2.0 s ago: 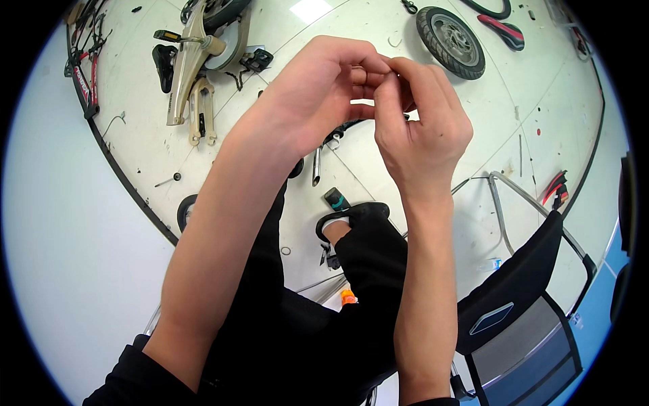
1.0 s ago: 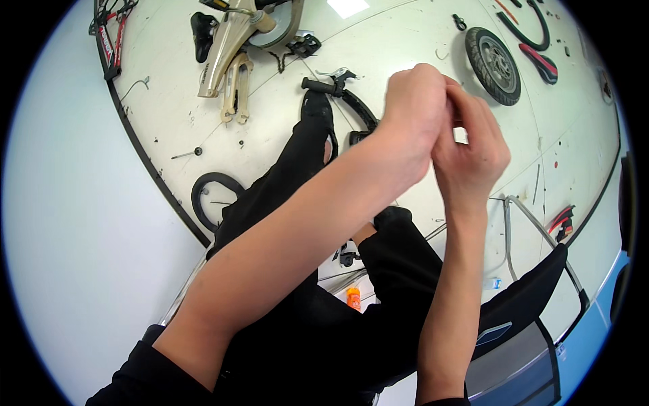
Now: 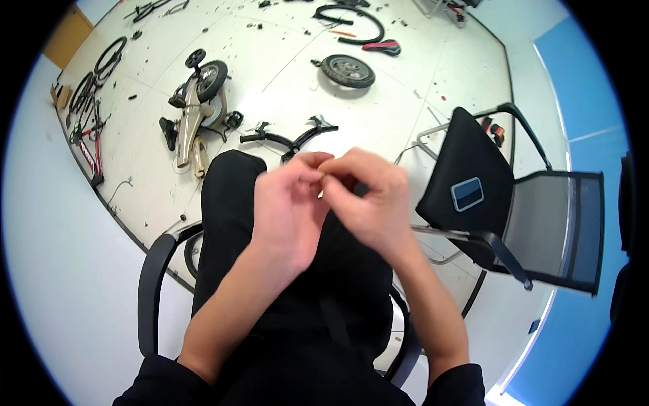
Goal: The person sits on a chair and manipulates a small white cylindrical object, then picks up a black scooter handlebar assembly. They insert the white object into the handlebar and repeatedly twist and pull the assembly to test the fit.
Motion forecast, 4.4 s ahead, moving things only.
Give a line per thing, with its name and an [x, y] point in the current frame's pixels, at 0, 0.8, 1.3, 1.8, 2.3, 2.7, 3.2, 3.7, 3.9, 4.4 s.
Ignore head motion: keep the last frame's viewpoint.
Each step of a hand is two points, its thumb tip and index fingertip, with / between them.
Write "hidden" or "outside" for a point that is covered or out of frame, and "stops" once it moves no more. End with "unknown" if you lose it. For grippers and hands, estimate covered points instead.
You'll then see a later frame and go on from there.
handlebar stem with silver quick-release lever: [289, 155] [289, 155] [289, 155] [289, 155] [289, 155] [289, 155] [289, 155] [289, 155] [290, 172] [290, 172]
left hand: [314, 168]/[334, 158] outside/[328, 402] outside/[328, 403] outside/[333, 398] outside/[339, 396] [317, 385]/[338, 360] [297, 106]/[307, 102] [294, 150]/[284, 163] stops
right hand: [332, 179]/[329, 174] [320, 399]/outside [330, 395]/[328, 404] [330, 388]/[333, 398] [336, 385]/[339, 393] [336, 361]/[330, 371] [339, 109]/[335, 109] [304, 153]/[307, 165] [296, 154]/[290, 164] [296, 159]/[297, 164]

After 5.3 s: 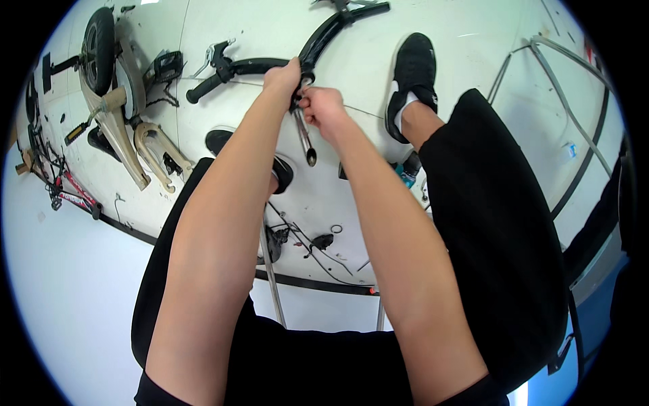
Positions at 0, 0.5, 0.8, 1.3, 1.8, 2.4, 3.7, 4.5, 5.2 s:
black handlebar half with bell and grip: [246, 66] [218, 45] hidden hidden hidden hidden hidden hidden hidden
black handlebar half with brake lever and bare end: [331, 27] [362, 4] outside [166, 128] hidden hidden [146, 161] [180, 141] [155, 156]
handlebar stem with silver quick-release lever: [301, 122] [273, 161] hidden hidden hidden hidden hidden hidden hidden
small silver-white cylindrical nut: hidden hidden outside [136, 38] [119, 54] [95, 81] [141, 37] [114, 20] hidden
left hand: [297, 58]/[299, 75] [278, 49]/[294, 64] outside [47, 80]/[136, 12] [54, 73]/[110, 65] unknown
right hand: [302, 86]/[298, 95] [275, 104]/[280, 121] unknown

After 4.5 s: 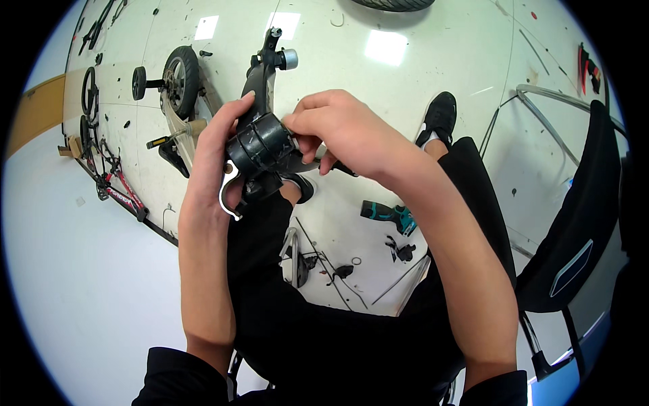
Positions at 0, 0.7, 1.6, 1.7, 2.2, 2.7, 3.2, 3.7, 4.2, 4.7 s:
black handlebar half with brake lever and bare end: [309, 162] [303, 164] [305, 165] [306, 160] [304, 158] [296, 156] [298, 159] [304, 153] [299, 155] [296, 160]
handlebar stem with silver quick-release lever: [253, 178] [254, 178] [248, 182] [247, 182] [240, 180] stops
small silver-white cylindrical nut: [288, 125] hidden [286, 129] [283, 124] [277, 121] [277, 118] [298, 149] [306, 99] [283, 108] [283, 110]
left hand: [246, 93]/[261, 113] [253, 92]/[264, 112] [246, 93]/[255, 110] [244, 93]/[253, 109] [232, 90]/[249, 106] [225, 92]/[247, 110] [220, 92]/[247, 109] [218, 97]/[250, 110] [223, 92]/[246, 106] [222, 92]/[244, 106]
right hand: [282, 106]/[302, 145] [282, 135]/[295, 148] [277, 120]/[289, 135] [277, 115]/[284, 123] [266, 107]/[278, 125] [273, 107]/[279, 120] [280, 120]/[279, 128] [297, 104]/[281, 93] [288, 109]/[289, 126] [294, 118]/[281, 122]

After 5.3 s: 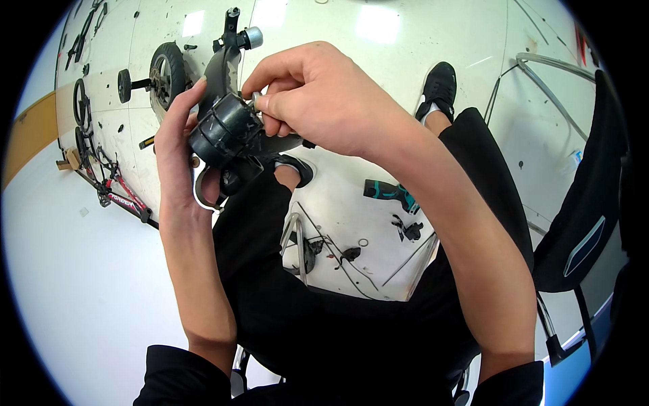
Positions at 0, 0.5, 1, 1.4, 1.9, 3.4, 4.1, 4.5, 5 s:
black handlebar half with bell and grip: [220, 67] [235, 67] [233, 67] [233, 66] [235, 65] [228, 67] [234, 67] [238, 68] [166, 81]
black handlebar half with brake lever and bare end: [284, 142] [292, 144] [297, 135] [295, 133] [296, 136] [291, 134] [300, 142] [289, 154] [242, 128]
handlebar stem with silver quick-release lever: [225, 171] [232, 172] [232, 167] [230, 167] [231, 169] [227, 170] [223, 176] [221, 178] [203, 156]
left hand: [195, 84]/[221, 95] [210, 80]/[230, 96] [211, 78]/[233, 95] [210, 78]/[229, 96] [211, 81]/[228, 95] [205, 84]/[225, 95] [197, 90]/[215, 94] [201, 89]/[220, 97] [162, 90]/[183, 91]
right hand: [265, 98]/[252, 100] [258, 94]/[277, 118] [260, 91]/[268, 100] [268, 96]/[262, 97] [277, 101]/[265, 103] [266, 102]/[267, 100] [259, 125]/[253, 102] [246, 110]/[268, 130] [384, 121]/[385, 125]

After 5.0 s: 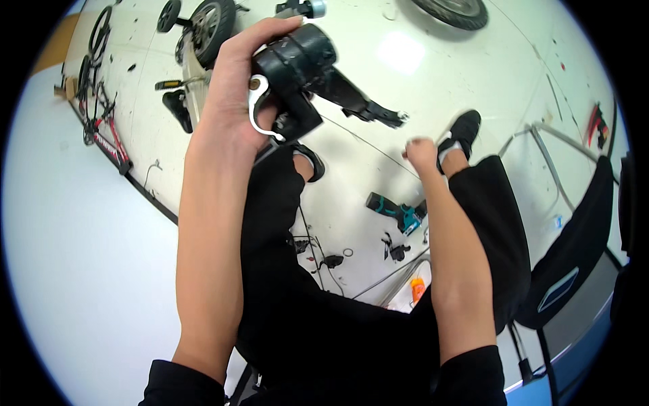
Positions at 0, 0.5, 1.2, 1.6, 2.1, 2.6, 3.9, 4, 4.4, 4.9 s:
black handlebar half with bell and grip: [292, 10] [313, 15] [342, 23] [346, 11] [348, 11] [323, 8] [420, 79] [424, 74] [432, 71] [437, 64]
black handlebar half with brake lever and bare end: [350, 98] [357, 88] [395, 116] [395, 113] [399, 111] [443, 103] [446, 110] [448, 105] [451, 113] [465, 101]
handlebar stem with silver quick-release lever: [289, 107] [305, 101] [344, 117] [344, 114] [348, 115] [329, 106] [368, 158] [373, 163] [383, 144] [374, 148]
left hand: [291, 14]/[297, 31] [295, 13]/[301, 28] [371, 28]/[364, 49] [367, 22]/[379, 56] [361, 15]/[369, 44] [331, 19]/[342, 49] [421, 58]/[427, 105] [416, 57]/[427, 104] [402, 60]/[421, 105] [397, 69]/[414, 106]
right hand: [409, 144]/[407, 148] [415, 125]/[415, 119] [390, 81]/[378, 94] [386, 75]/[386, 115] [390, 71]/[390, 109] [460, 37]/[427, 77] [424, 55]/[420, 71] [429, 52]/[425, 66] [442, 52]/[439, 68] [456, 40]/[454, 52]

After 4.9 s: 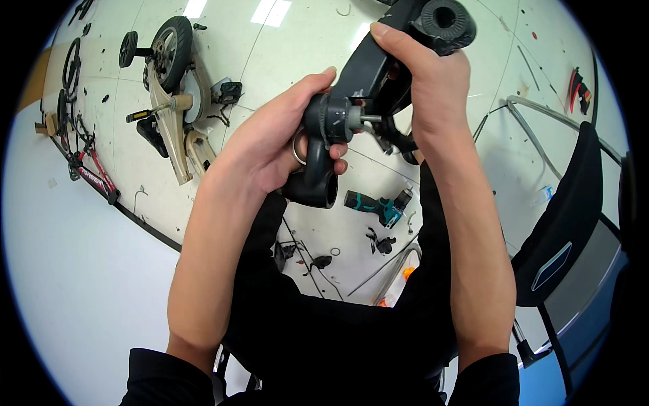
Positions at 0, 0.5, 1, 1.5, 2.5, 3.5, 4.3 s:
black handlebar half with bell and grip: [369, 59] [410, 49] [406, 46] [407, 37] [336, 54] [323, 50] outside
black handlebar half with brake lever and bare end: [403, 93] [426, 95] [416, 94] [455, 41] [388, 29] [378, 63] [389, 131]
handlebar stem with silver quick-release lever: [317, 157] [284, 138] [254, 110] [265, 123] [319, 123] hidden hidden
left hand: [327, 74]/[355, 107] [292, 57]/[322, 84] [219, 53]/[227, 73] [318, 114]/[316, 115] [320, 136]/[314, 134] [320, 99]/[338, 93] [300, 122]/[302, 24]
right hand: [382, 30]/[385, 43] [431, 23]/[419, 40] [429, 25]/[423, 43] [429, 23]/[422, 32] [372, 41]/[372, 55] [335, 53]/[350, 69] [425, 105]/[403, 99]

